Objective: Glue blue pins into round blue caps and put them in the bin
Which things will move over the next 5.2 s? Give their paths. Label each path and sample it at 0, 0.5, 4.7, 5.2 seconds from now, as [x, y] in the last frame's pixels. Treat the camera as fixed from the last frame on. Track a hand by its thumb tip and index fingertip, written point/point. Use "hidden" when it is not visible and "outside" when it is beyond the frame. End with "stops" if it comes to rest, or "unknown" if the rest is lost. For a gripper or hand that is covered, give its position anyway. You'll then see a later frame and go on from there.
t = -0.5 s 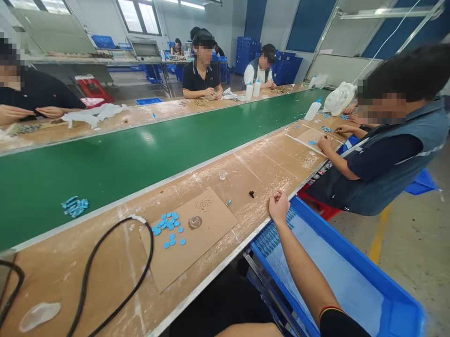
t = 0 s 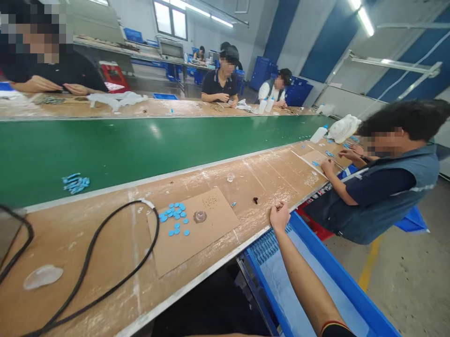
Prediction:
right hand: [273, 201]/[277, 202] [271, 199]/[277, 198] [263, 196]/[267, 196] [267, 194]/[272, 201]

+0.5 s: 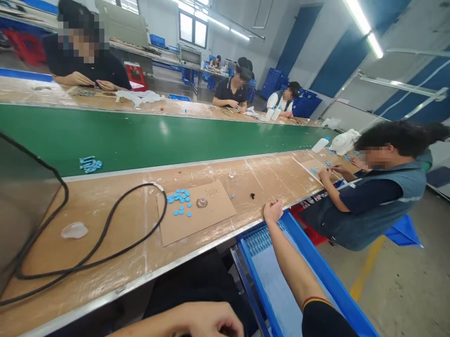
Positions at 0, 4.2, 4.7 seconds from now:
left hand: outside [215, 210]/[204, 218] [182, 196]/[181, 190]
right hand: [267, 198]/[273, 198] [260, 193]/[264, 194] [264, 192]/[268, 199]

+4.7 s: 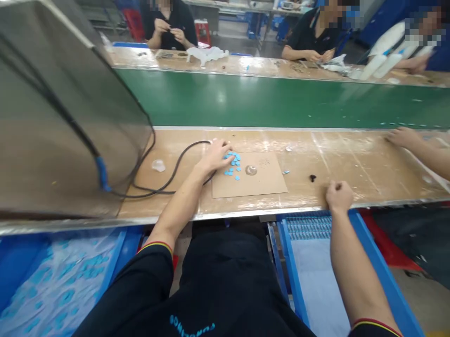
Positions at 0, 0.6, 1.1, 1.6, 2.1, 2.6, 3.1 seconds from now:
left hand: [232, 157]/[232, 152] [232, 166]/[239, 167] [234, 166]/[234, 171] [233, 169]/[234, 174] [233, 167]/[235, 173] [229, 166]/[236, 171] [228, 165]/[236, 171]
right hand: [330, 177]/[334, 187] [336, 181]/[338, 193] [337, 181]/[339, 194] [342, 182]/[342, 196] stops

